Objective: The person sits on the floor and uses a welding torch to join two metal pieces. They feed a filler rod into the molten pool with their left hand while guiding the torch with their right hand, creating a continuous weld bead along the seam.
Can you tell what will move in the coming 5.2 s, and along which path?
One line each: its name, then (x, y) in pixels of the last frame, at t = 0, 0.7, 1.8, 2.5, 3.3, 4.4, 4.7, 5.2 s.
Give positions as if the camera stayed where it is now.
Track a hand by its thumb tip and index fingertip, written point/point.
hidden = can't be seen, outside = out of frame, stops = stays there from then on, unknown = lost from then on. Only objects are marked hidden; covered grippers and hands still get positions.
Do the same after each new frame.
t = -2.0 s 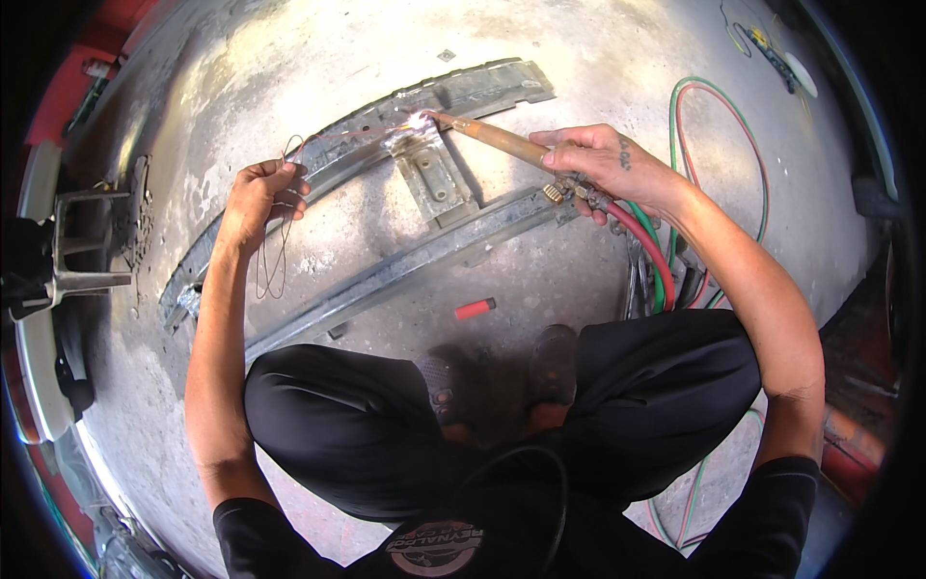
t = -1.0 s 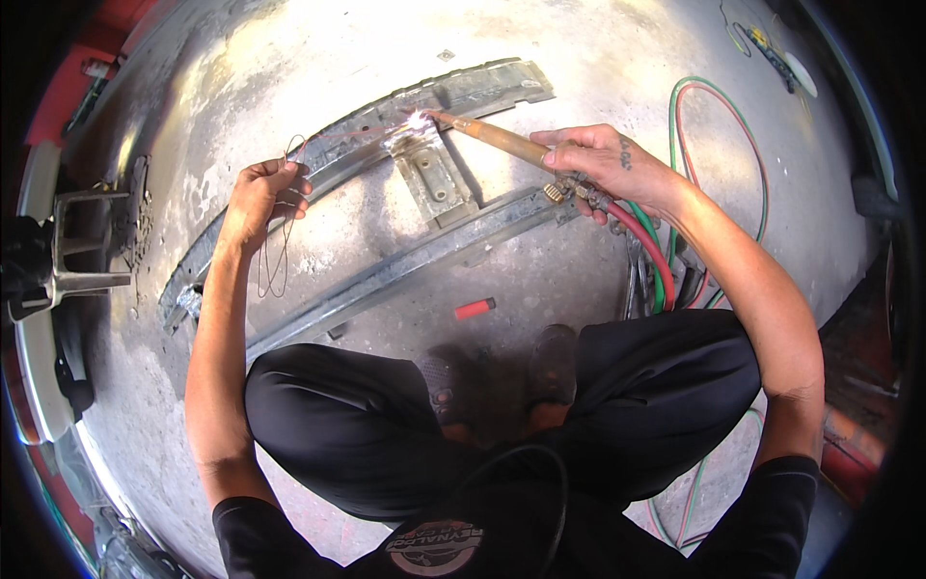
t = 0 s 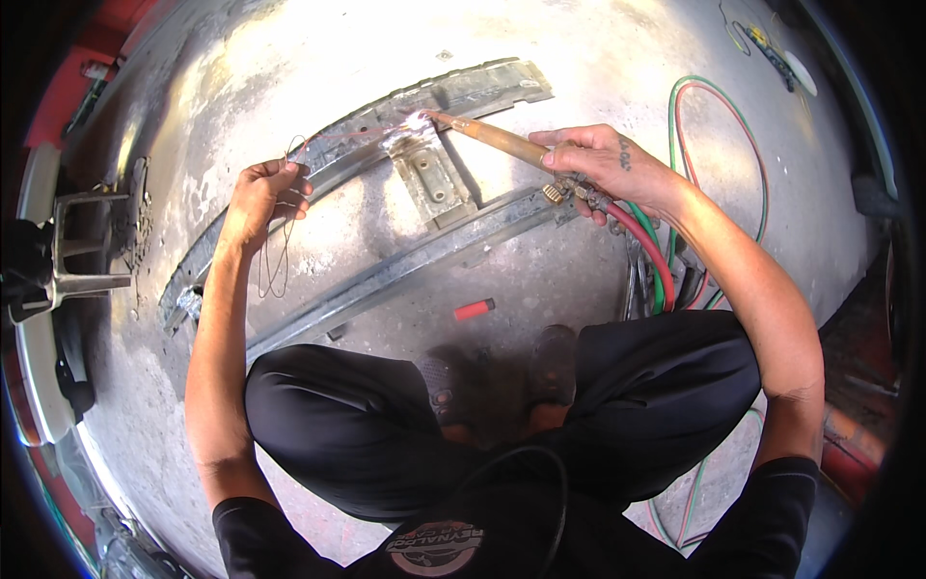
right hand: (551, 161)/(536, 150) (552, 160)/(538, 150) (556, 186)/(535, 150) (560, 193)/(536, 150) (561, 194)/(535, 151) (550, 160)/(537, 156) stops

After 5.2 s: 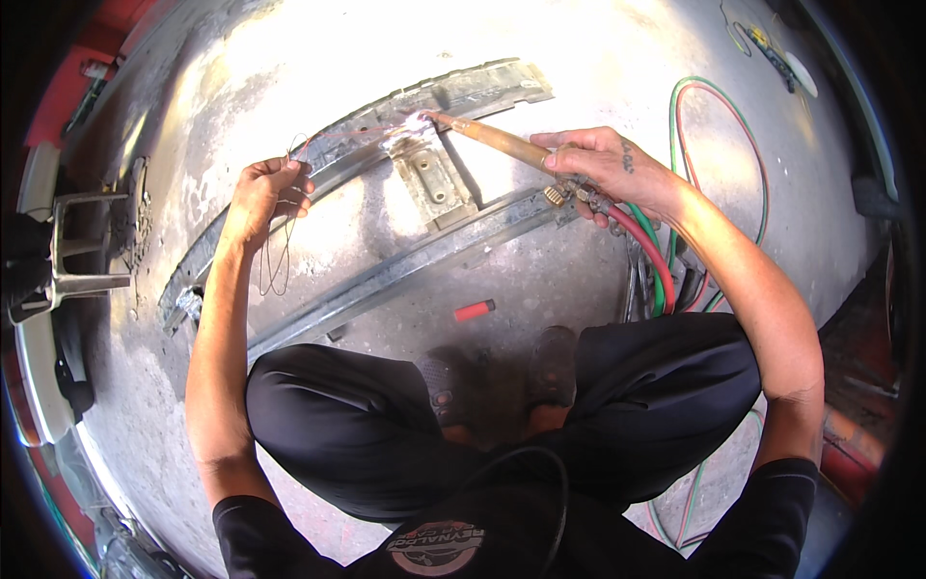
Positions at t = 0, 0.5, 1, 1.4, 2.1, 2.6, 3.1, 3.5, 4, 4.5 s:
brass gas welding torch: (537, 156) (539, 157) (537, 157) (536, 157) (541, 132) (521, 115) (555, 131) (549, 141) (546, 152) (547, 158)
thin looped filler wire: (289, 188) (291, 188) (292, 188) (292, 188) (287, 206) (285, 202) (300, 229) (307, 237) stops
left hand: (298, 161)/(307, 172) (300, 160)/(310, 172) (301, 160)/(311, 172) (301, 162)/(311, 172) (304, 190)/(301, 168) (303, 189)/(302, 178) (292, 221)/(308, 228) (297, 251)/(314, 253) stops
right hand: (553, 163)/(540, 156) (557, 164)/(542, 154) (555, 164)/(539, 153) (554, 164)/(538, 155) (555, 153)/(534, 123) (527, 135)/(501, 110) (591, 152)/(572, 139) (593, 159)/(568, 143) (585, 164)/(559, 152) (587, 169)/(560, 157)

